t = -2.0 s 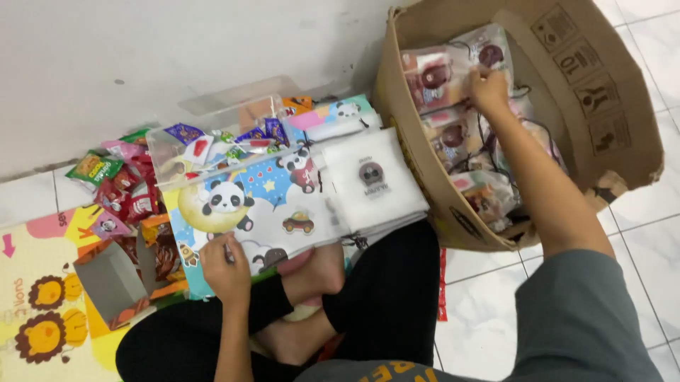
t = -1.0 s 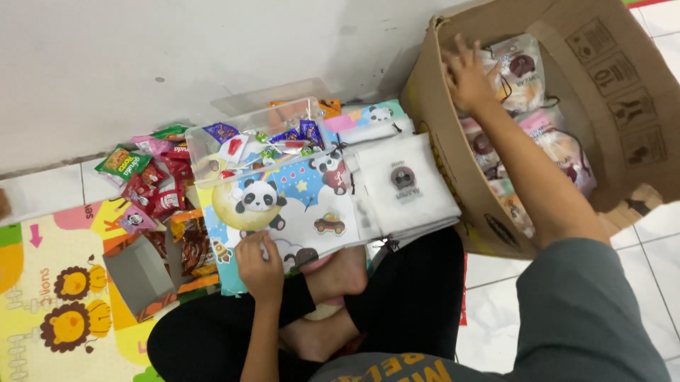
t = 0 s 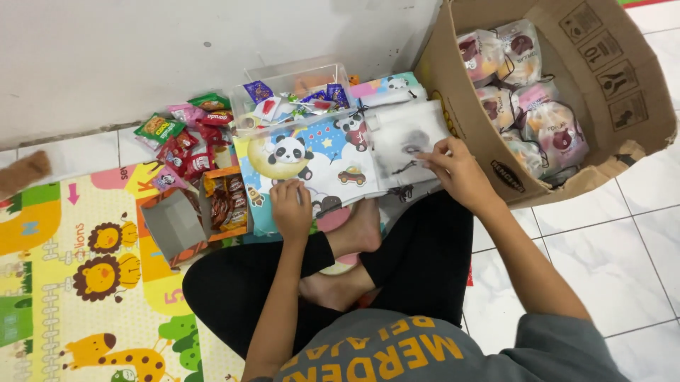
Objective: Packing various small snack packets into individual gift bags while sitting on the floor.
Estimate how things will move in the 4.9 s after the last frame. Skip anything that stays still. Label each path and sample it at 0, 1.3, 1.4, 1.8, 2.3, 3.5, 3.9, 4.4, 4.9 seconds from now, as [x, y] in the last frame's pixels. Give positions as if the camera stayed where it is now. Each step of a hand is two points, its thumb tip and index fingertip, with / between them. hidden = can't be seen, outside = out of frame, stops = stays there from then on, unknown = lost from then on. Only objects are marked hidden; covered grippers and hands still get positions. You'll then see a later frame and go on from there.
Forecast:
frosted drawstring bag with bear print: [410, 145] [346, 142] [337, 165] [332, 161] [329, 158] stops
green Garuda snack packet: [158, 128] [158, 128] [158, 128] [158, 128] [158, 128] [158, 128] [158, 128] [145, 130] [178, 147]
left hand: [300, 185]/[302, 184] [284, 193]/[288, 188] [288, 191]/[293, 187] [316, 185]/[318, 170] [310, 181]/[313, 166] [211, 138]/[203, 144] [191, 145]/[178, 144] [186, 136]/[163, 129] [209, 140]/[181, 127]
right hand: [427, 163]/[420, 158] [370, 180]/[370, 176] [364, 188]/[367, 187] [335, 211]/[339, 226] [324, 171]/[316, 154] [318, 168]/[316, 152] stops

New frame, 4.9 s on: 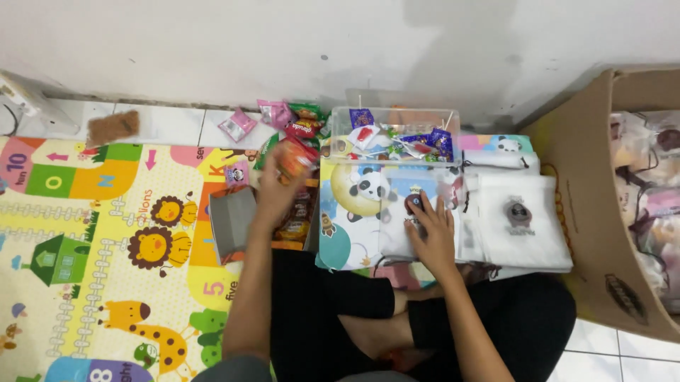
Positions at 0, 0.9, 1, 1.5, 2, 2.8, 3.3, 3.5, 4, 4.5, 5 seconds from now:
red Rosta snack packet: [295, 158] [338, 222] [339, 227] [336, 242] [330, 225] [345, 232] stops
red Hello Panda packet: hidden hidden hidden hidden hidden [297, 147] [293, 149] [291, 172] [364, 247] [371, 233] [385, 272]
left hand: [312, 169]/[284, 144] [321, 246]/[315, 225] [314, 248]/[306, 227] [288, 240]/[286, 226] [273, 206]/[269, 196] [319, 166]/[320, 163] [289, 146]/[286, 145] [281, 170]/[285, 175] [341, 229]/[359, 224] [332, 233]/[348, 218] [364, 258]/[368, 247]
right hand: [406, 223]/[406, 203] [352, 253]/[343, 229] [346, 248]/[341, 229] [336, 235]/[337, 225] [325, 232]/[326, 212] [324, 233]/[326, 211] [318, 236]/[330, 208] [316, 239]/[336, 200] [375, 216]/[379, 208] [390, 245]/[388, 230] [408, 264]/[408, 249]

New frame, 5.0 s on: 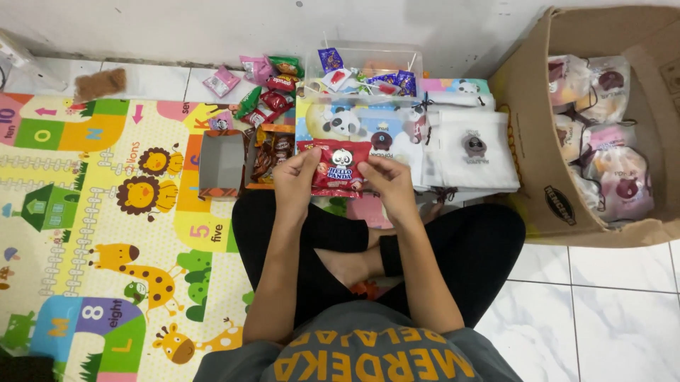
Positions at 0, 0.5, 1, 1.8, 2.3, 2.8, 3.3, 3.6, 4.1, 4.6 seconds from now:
red Rosta snack packet: [338, 191] [338, 191] [338, 191] [338, 191] [338, 191] [338, 191] [308, 159] [306, 159] [303, 145] [303, 145]
red Hello Panda packet: [337, 166] [343, 170] [329, 189] [335, 156] [328, 150] [333, 120] [311, 116] [303, 118] [302, 111] [302, 109]
left hand: [319, 153]/[323, 146] [315, 158]/[316, 155] [315, 161]/[316, 157] [309, 149]/[304, 137] [318, 158]/[305, 136] [296, 163]/[287, 148] [308, 170]/[298, 151] [308, 170]/[299, 152] [290, 155]/[275, 135] [232, 151]/[246, 174]
right hand: [360, 167]/[361, 158] [339, 201]/[361, 157] [328, 217]/[343, 173] [372, 164]/[353, 166] [362, 162]/[347, 159] [340, 129]/[348, 124] [322, 114]/[330, 106] [307, 116]/[308, 119] [316, 106]/[309, 104] [369, 171]/[366, 156]

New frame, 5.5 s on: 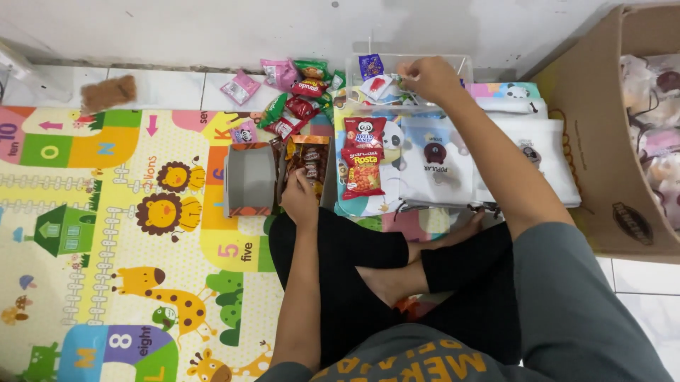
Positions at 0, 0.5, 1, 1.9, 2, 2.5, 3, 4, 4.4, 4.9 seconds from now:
red lollipop in white wrapper: hidden hidden hidden [412, 163] [412, 161] [437, 126] [392, 137] [389, 129] stops
left hand: [299, 174]/[303, 171] [300, 173]/[306, 173] [302, 174]/[307, 176] [300, 174]/[310, 176] [300, 174]/[310, 175] [302, 175]/[310, 176] [304, 175]/[312, 179] [314, 182]/[312, 182] [306, 185]/[296, 174] [300, 185]/[293, 182]
right hand: [405, 85]/[411, 77] [445, 82]/[435, 80] [432, 102]/[429, 80] [435, 136]/[427, 131] [430, 143]/[426, 135] [436, 131]/[435, 123] [402, 136]/[402, 125] [434, 185]/[433, 174] [438, 188]/[438, 176] [439, 192]/[436, 179]

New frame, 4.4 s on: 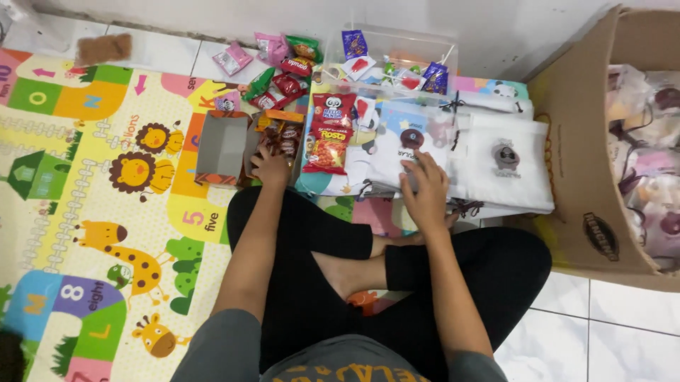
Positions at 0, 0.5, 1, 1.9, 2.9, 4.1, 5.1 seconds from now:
red Rosta snack packet: [327, 149] [327, 149] [327, 149] [327, 149] [327, 149] [310, 150] [413, 207]
small yellow snack packet: hidden hidden hidden [291, 149] [403, 186] [365, 166] [336, 152]
left hand: [283, 168]/[276, 156] [276, 166]/[270, 163] [277, 164]/[274, 161] [306, 150]/[288, 137] [396, 194]/[394, 179] [312, 165]/[309, 153] [401, 215]/[397, 171]
right hand: [400, 176]/[401, 164] [400, 179]/[400, 167] [401, 181]/[400, 167] [423, 179]/[420, 173] [405, 194]/[428, 164] [363, 184]/[379, 172] [438, 221]/[444, 210]

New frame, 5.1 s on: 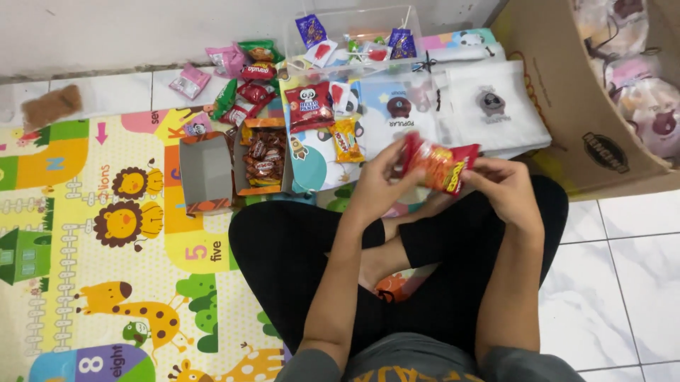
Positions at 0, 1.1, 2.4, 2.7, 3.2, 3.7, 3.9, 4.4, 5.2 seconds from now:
frosted drawstring bag with bear print: [398, 111] [391, 118] [418, 155] [415, 155] [412, 161] [428, 155] [424, 153] [414, 161] [417, 161]
red Rosta snack packet: [438, 164] [427, 181] [402, 135] [394, 136] [384, 153] [422, 122] [422, 119] [407, 130] [408, 131]
left hand: [428, 176]/[410, 136] [393, 147]/[394, 145] [400, 161]/[382, 143] [385, 150]/[373, 133] [364, 142]/[365, 129] [375, 152]/[381, 146] [369, 151]/[375, 147] [366, 140]/[364, 131] [372, 150]/[370, 146]
right hand: [460, 175]/[463, 164] [452, 184]/[452, 184] [432, 176]/[435, 173] [432, 178]/[435, 173] [436, 177]/[438, 171] [438, 177]/[440, 169] [438, 176]/[440, 167] [437, 176]/[439, 166] [440, 176]/[442, 162]

